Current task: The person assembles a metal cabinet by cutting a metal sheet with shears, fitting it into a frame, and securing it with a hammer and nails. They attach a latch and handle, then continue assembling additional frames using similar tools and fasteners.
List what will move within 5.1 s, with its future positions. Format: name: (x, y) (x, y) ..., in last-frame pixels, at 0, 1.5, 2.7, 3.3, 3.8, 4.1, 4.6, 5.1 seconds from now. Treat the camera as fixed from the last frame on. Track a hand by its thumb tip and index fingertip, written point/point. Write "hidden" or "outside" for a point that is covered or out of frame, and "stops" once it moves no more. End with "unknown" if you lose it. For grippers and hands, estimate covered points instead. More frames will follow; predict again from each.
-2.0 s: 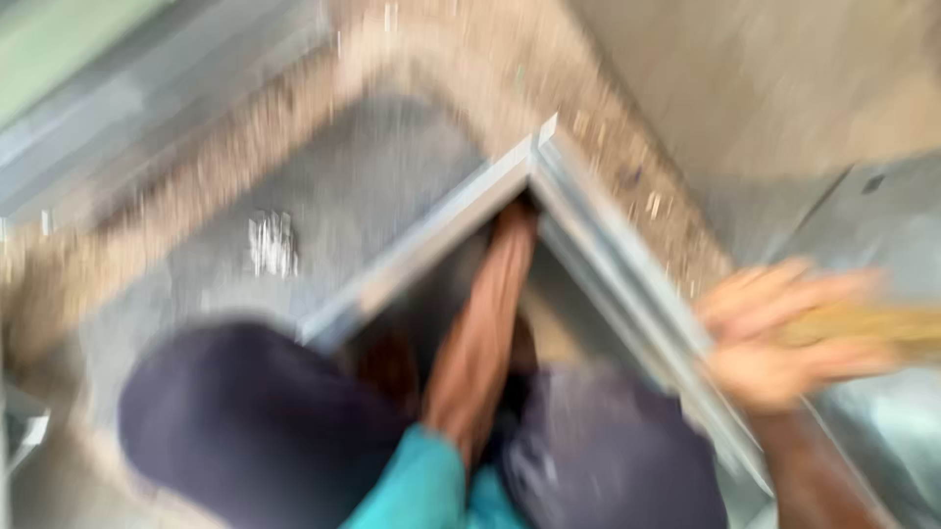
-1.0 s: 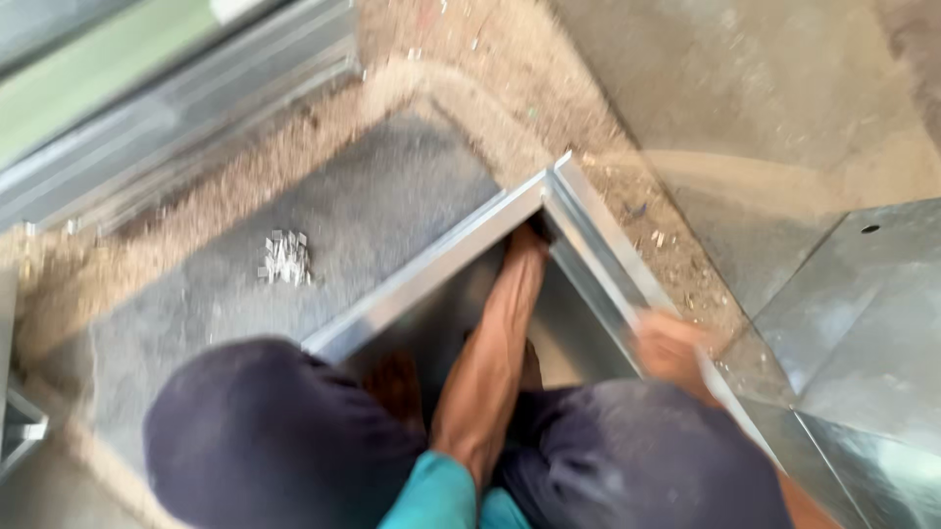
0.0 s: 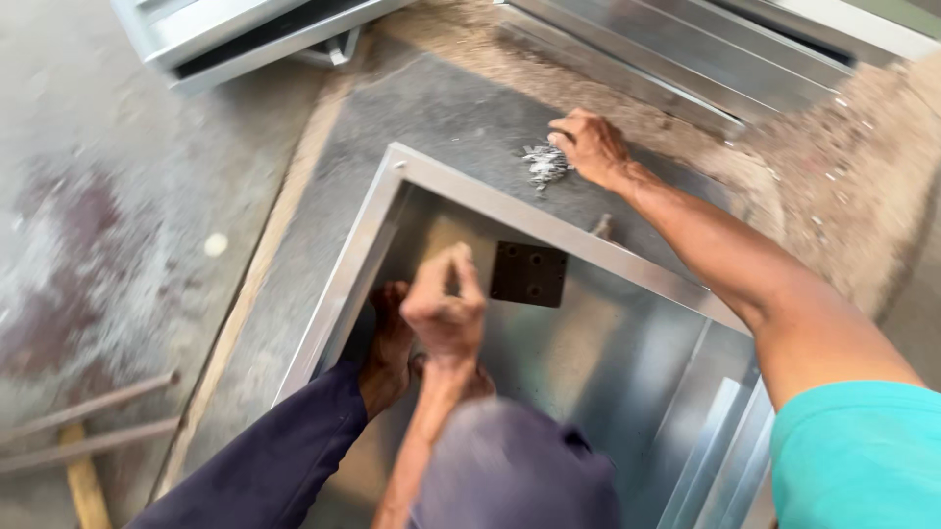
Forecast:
wooden-handled hammer: (603, 228) (603, 228) (603, 228) (603, 228) (618, 228) (601, 141) (504, 195) (791, 199)
dark square metal block: (528, 273) (528, 273) (430, 235) (416, 238) hidden hidden hidden hidden
small metal nail: (556, 141) (408, 176) hidden (410, 159) stops
left hand: (464, 249)/(460, 248) (385, 238)/(401, 168) (407, 226)/(411, 171) (416, 273)/(401, 246) (403, 237)/(410, 222) (408, 221)/(422, 198) (417, 208)/(427, 210) (413, 210)/(424, 205)
right hand: (533, 135)/(533, 125) (406, 189)/(394, 186) (433, 237)/(427, 211) (429, 223)/(418, 197) (645, 249)/(660, 245) (614, 226)/(612, 210) (563, 250)/(582, 278) (562, 254)/(573, 271)

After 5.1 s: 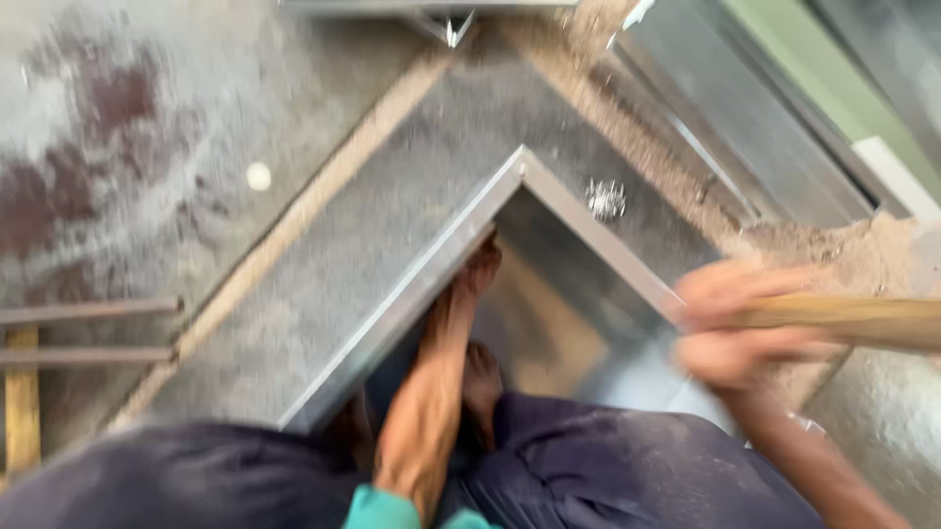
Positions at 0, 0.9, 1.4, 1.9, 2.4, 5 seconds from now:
wooden-handled hammer: (838, 316) (802, 283) (590, 56) (277, 132) outside outside
dark square metal block: hidden hidden (501, 243) outside outside outside
open sheet-metal cabinet box: (537, 382) (537, 382) (537, 382) (537, 382) (537, 382) (455, 408)
left hand: (461, 206)/(476, 206) (455, 199)/(473, 188) (478, 232)/(483, 215) (226, 475)/(262, 369) outside (421, 300)/(421, 289)
right hand: (622, 299)/(622, 316) (699, 289)/(670, 307) (680, 123)/(658, 88) (359, 118)/(334, 105) (349, 270)/(331, 249) (450, 473)/(448, 497)

